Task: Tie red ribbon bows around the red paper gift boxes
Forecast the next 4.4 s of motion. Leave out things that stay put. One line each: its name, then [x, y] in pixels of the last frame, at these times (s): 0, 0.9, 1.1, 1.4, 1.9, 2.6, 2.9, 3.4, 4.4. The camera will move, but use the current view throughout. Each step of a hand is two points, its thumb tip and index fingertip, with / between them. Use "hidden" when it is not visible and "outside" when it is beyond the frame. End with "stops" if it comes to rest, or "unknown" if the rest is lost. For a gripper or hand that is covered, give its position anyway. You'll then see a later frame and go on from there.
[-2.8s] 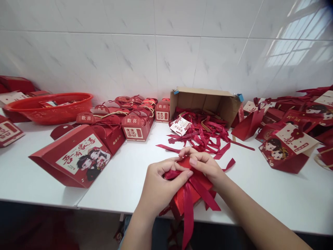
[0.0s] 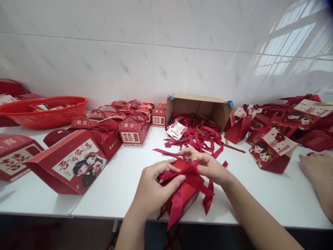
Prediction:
red gift box with gold emblem and ribbon bow: [182, 187] [264, 155] [266, 159] [270, 166] stops
red gift box with cartoon couple: [74, 163] [74, 163] [74, 163] [74, 163] [110, 164] [156, 166] [162, 167] [173, 168] [142, 167]
left hand: [182, 176]/[180, 176] [158, 160]/[151, 164] [152, 162]/[145, 164] [140, 163]/[134, 162] unknown
right hand: [197, 171]/[197, 174] [268, 159]/[284, 155] unknown

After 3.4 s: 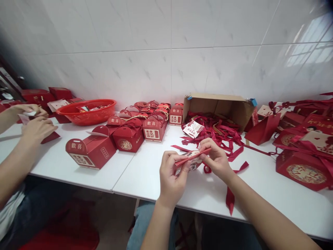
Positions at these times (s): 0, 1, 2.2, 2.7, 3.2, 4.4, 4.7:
red gift box with cartoon couple: [191, 160] [165, 157] hidden [168, 153] [167, 151] stops
red leather strap handle: hidden hidden hidden [194, 120] [203, 116] [189, 185] [188, 178]
left hand: [187, 162]/[187, 160] [158, 152]/[156, 156] unknown
right hand: [199, 154]/[201, 153] [214, 154]/[213, 161] [185, 144]/[181, 138] [196, 116]/[193, 116] [200, 110]/[190, 108] [193, 171]/[192, 193] [190, 167]/[189, 186]

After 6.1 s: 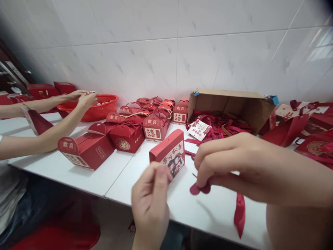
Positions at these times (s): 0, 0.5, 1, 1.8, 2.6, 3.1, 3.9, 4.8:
red gift box with cartoon couple: [168, 155] [166, 152] [173, 160] [170, 165] [171, 168] [171, 166] [190, 160] [179, 187]
red leather strap handle: [200, 187] [187, 151] [187, 160] [183, 159] [179, 158] [177, 155] [198, 152] [157, 185]
left hand: [160, 167]/[168, 182] [168, 154]/[139, 138] [171, 159]/[153, 141] [163, 157]/[156, 148] [162, 157]/[159, 156] [164, 159]/[158, 157] [186, 164]/[184, 165] [163, 190]/[145, 195]
right hand: [206, 178]/[200, 197] [192, 153]/[189, 154] [184, 160]/[182, 160] [181, 157]/[180, 156] [175, 157]/[173, 157] [170, 153]/[172, 145] [196, 146]/[202, 147] [193, 194]/[196, 191]

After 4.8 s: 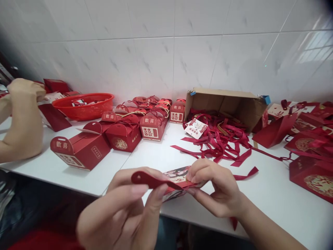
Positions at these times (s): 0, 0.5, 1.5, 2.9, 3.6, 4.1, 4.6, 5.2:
red gift box with cartoon couple: [177, 183] [179, 183] [175, 184] [173, 181] [184, 175] outside hidden hidden
red leather strap handle: [156, 182] [181, 188] [182, 185] [184, 193] [186, 182] outside hidden hidden
left hand: [162, 187]/[145, 190] [171, 180]/[191, 180] [180, 181]/[180, 158] [184, 185]/[169, 147] [185, 179]/[147, 133] [162, 160]/[144, 139] [154, 159]/[140, 144] [113, 164]/[92, 157]
right hand: [191, 190]/[194, 187] [192, 191]/[193, 187] [193, 191]/[195, 189] [194, 182]/[195, 184] [193, 174]/[197, 174] outside unknown

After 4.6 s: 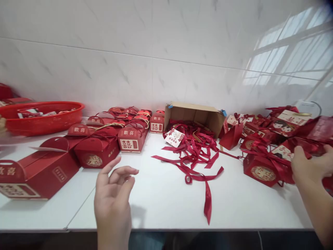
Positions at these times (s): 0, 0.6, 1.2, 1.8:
open red gift box with rounded flaps: [36, 172] [36, 172] [26, 178] [40, 180]
left hand: [135, 173]/[120, 159] [87, 185]/[58, 181] [46, 183]/outside [65, 188]/outside

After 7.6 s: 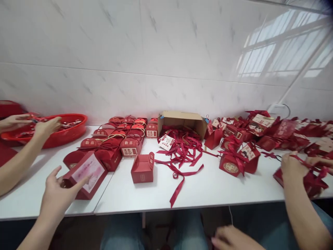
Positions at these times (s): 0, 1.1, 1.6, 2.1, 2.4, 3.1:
red gift box with pink front: [86, 174] [118, 196] [133, 196] [137, 198] [153, 193] [160, 193]
tan leather strap handle: hidden [181, 146] [193, 165] [193, 166] [175, 201] [165, 206]
left hand: [94, 176]/[60, 166] [112, 197]/[109, 194] [127, 194]/[122, 191] [131, 196]/[129, 194] [147, 194]/[149, 191] [153, 201]/[156, 198]
right hand: [213, 215]/[211, 213] [185, 148]/[185, 146] [196, 166]/[193, 163] [189, 165]/[187, 165] [173, 198]/[172, 197] [163, 199]/[162, 198]

